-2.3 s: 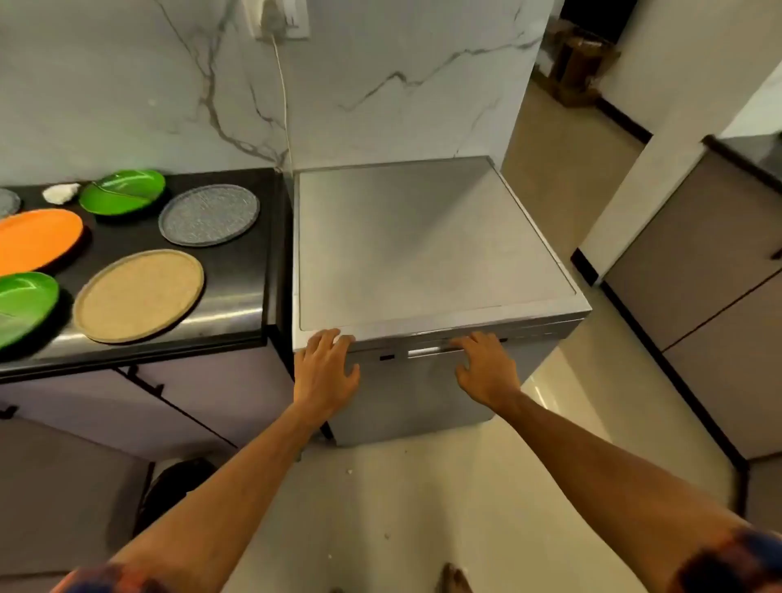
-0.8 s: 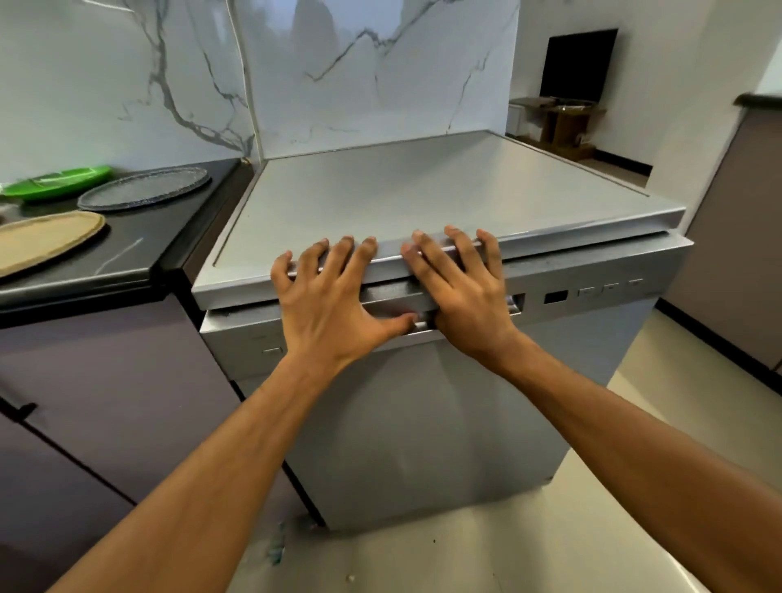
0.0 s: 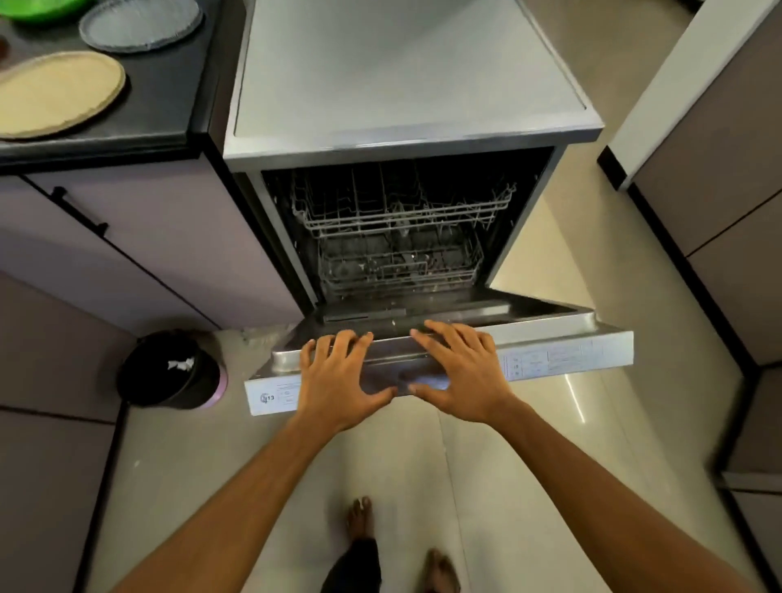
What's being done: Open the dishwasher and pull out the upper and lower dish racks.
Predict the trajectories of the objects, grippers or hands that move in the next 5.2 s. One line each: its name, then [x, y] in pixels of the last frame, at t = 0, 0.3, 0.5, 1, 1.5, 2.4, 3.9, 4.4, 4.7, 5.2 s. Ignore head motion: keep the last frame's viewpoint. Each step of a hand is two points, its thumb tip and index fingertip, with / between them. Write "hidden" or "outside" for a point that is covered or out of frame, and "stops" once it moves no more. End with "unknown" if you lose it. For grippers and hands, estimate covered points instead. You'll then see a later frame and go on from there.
silver dishwasher door: [437, 340] [429, 381] [424, 395] [416, 402] [412, 399] stops
lower wire dish rack: [398, 263] [398, 263] [398, 263] [398, 263] [398, 263] [398, 263] [405, 292] [409, 325] [411, 345] [413, 358]
left hand: [396, 386]/[366, 336] [394, 455]/[379, 415] [386, 496]/[382, 459] [383, 552]/[389, 514] [385, 557]/[387, 523] [375, 321]/[368, 300] [402, 374]/[394, 340] [416, 435]/[402, 400] [418, 470]/[404, 433] [422, 492]/[407, 451]
right hand: [412, 384]/[418, 332] [431, 442]/[443, 396] [431, 497]/[444, 443] [420, 545]/[437, 495] [415, 544]/[433, 499] [417, 307]/[423, 280] [419, 363]/[417, 333] [428, 428]/[428, 390] [435, 464]/[432, 422] [442, 485]/[436, 442]

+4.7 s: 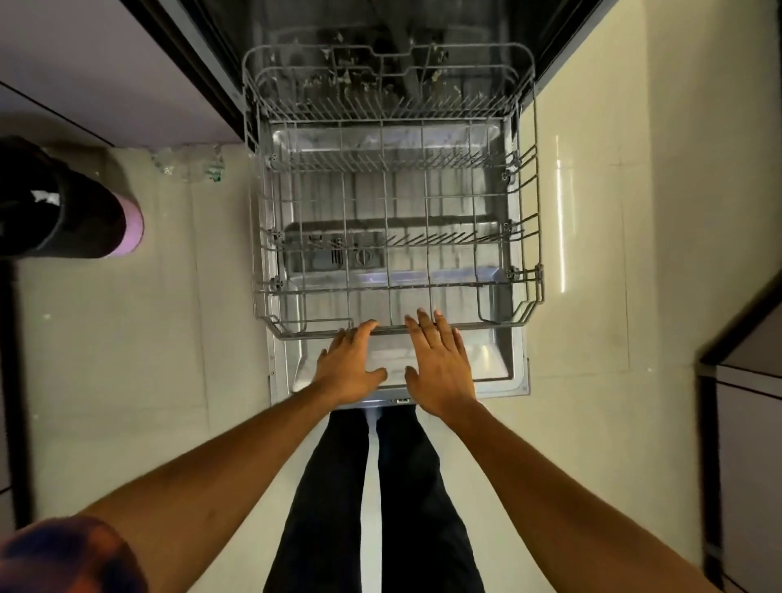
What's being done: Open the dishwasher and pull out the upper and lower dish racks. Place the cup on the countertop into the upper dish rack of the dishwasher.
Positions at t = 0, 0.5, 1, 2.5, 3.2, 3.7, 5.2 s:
lower wire dish rack: [393, 196] [395, 215] [385, 249] stops
upper wire dish rack: outside outside outside outside [405, 69] [406, 120] [402, 168]
left hand: [386, 372]/[373, 321] [389, 397]/[375, 343] [352, 304]/[349, 273] [342, 133]/[320, 78] [352, 368]/[338, 311] [358, 426]/[345, 372] unknown
right hand: [410, 366]/[413, 313] [415, 392]/[414, 338] [410, 293]/[418, 246] [443, 137]/[458, 79] [460, 356]/[466, 315] [461, 398]/[467, 366] unknown

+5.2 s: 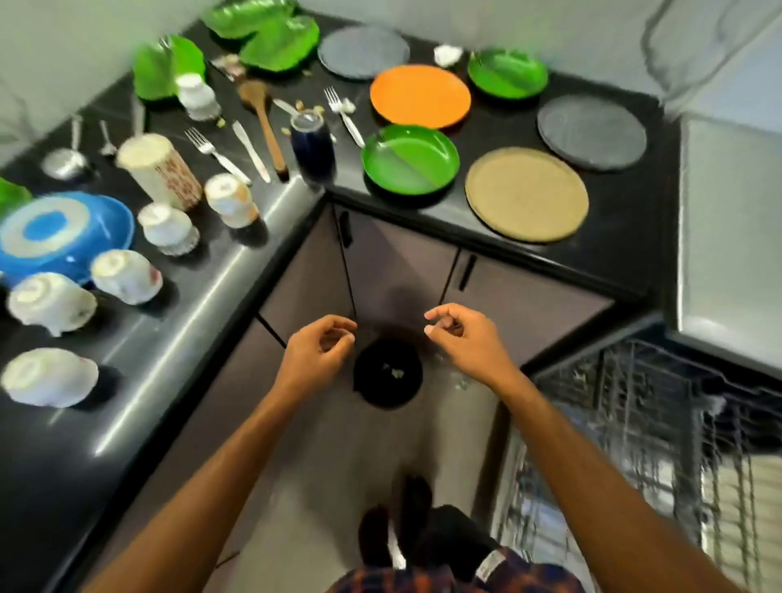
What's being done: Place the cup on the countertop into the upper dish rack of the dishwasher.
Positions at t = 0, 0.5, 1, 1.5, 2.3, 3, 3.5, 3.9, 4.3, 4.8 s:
small white cup with orange pattern: [231, 199] [231, 199] [226, 194] [232, 205] [407, 262] [671, 474] [646, 392] [621, 362] [629, 365] [630, 367]
left hand: [347, 340]/[355, 333] [262, 228]/[260, 214] [183, 221]/[145, 192] [192, 236]/[161, 199] [354, 262]/[353, 265] [592, 430]/[605, 431] [635, 381]/[618, 361] [619, 386]/[618, 362] [623, 385]/[620, 363] [587, 358]/[594, 359]
right hand: [428, 332]/[426, 325] [339, 207]/[335, 197] [218, 216]/[205, 153] [224, 218]/[208, 177] [388, 276]/[402, 231] [645, 477]/[699, 463] [636, 403]/[664, 382] [616, 380]/[633, 351] [623, 380]/[650, 357] [637, 408]/[641, 398]

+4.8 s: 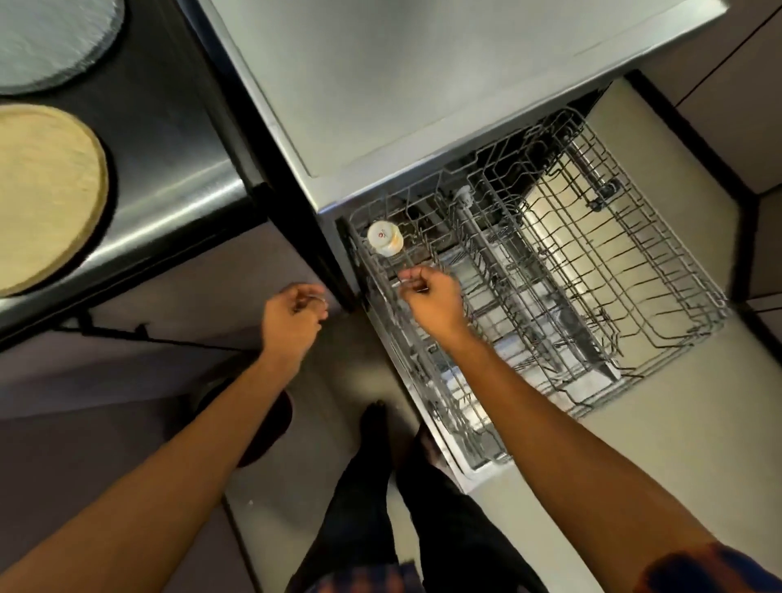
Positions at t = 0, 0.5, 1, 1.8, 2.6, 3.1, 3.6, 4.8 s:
small white cup: outside outside outside outside [305, 417] [464, 315] [417, 276] [399, 271]
left hand: [316, 300]/[323, 294] outside outside outside [166, 512]/[167, 516] [385, 357]/[380, 350] [395, 283]/[375, 276] [350, 321]/[351, 315]
right hand: [401, 292]/[397, 280] [180, 459]/[170, 457] outside outside [288, 475]/[293, 408] [449, 347]/[468, 298] [413, 291]/[413, 260] [426, 307]/[424, 293]

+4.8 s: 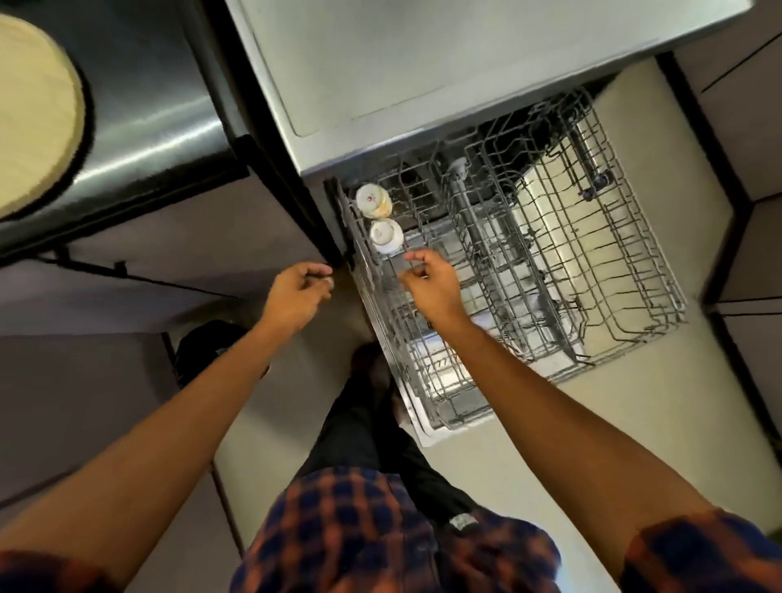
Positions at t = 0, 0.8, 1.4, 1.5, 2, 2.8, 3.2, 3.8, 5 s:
white teacup with handle: outside outside outside outside outside [39, 477] [386, 350] [424, 284] [399, 269]
left hand: [327, 281]/[329, 275] outside outside outside outside outside [236, 410]/[240, 418] [367, 289]/[356, 281] [375, 270]/[366, 266]
right hand: [402, 276]/[403, 262] outside outside outside outside outside [355, 387]/[381, 331] [415, 301]/[427, 267] [404, 282]/[409, 258]

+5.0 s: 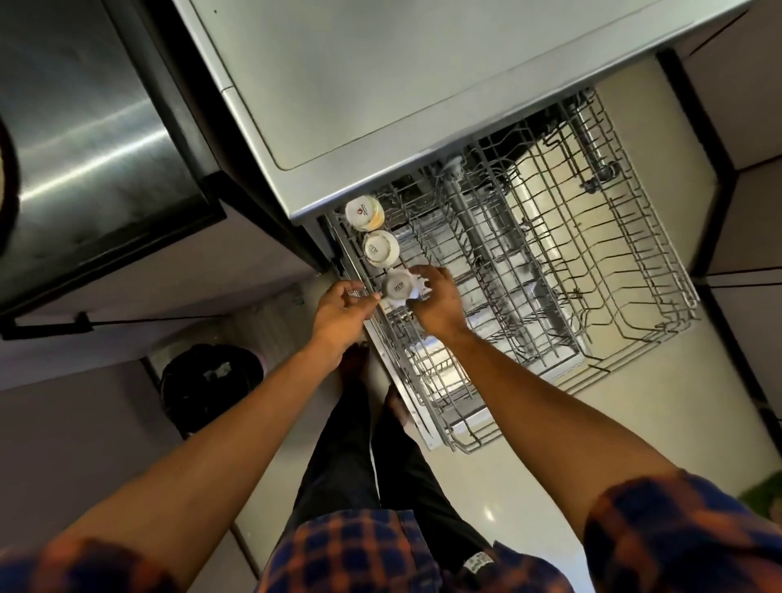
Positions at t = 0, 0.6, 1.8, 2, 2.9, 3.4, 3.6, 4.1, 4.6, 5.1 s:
white teacup with handle: hidden hidden outside outside outside [404, 409] [448, 368] [430, 330] [417, 324] [418, 322]
left hand: [377, 296]/[367, 291] [207, 449]/[210, 446] outside outside outside [260, 485]/[263, 486] [334, 429]/[338, 434] [401, 328]/[362, 298] [400, 334]/[377, 302] [398, 331]/[376, 304]
right hand: [407, 302]/[411, 274] [349, 365]/[341, 357] outside outside outside [391, 433]/[406, 377] [433, 395]/[451, 342] [437, 354]/[425, 313] [431, 339]/[411, 307] [424, 335]/[424, 301]

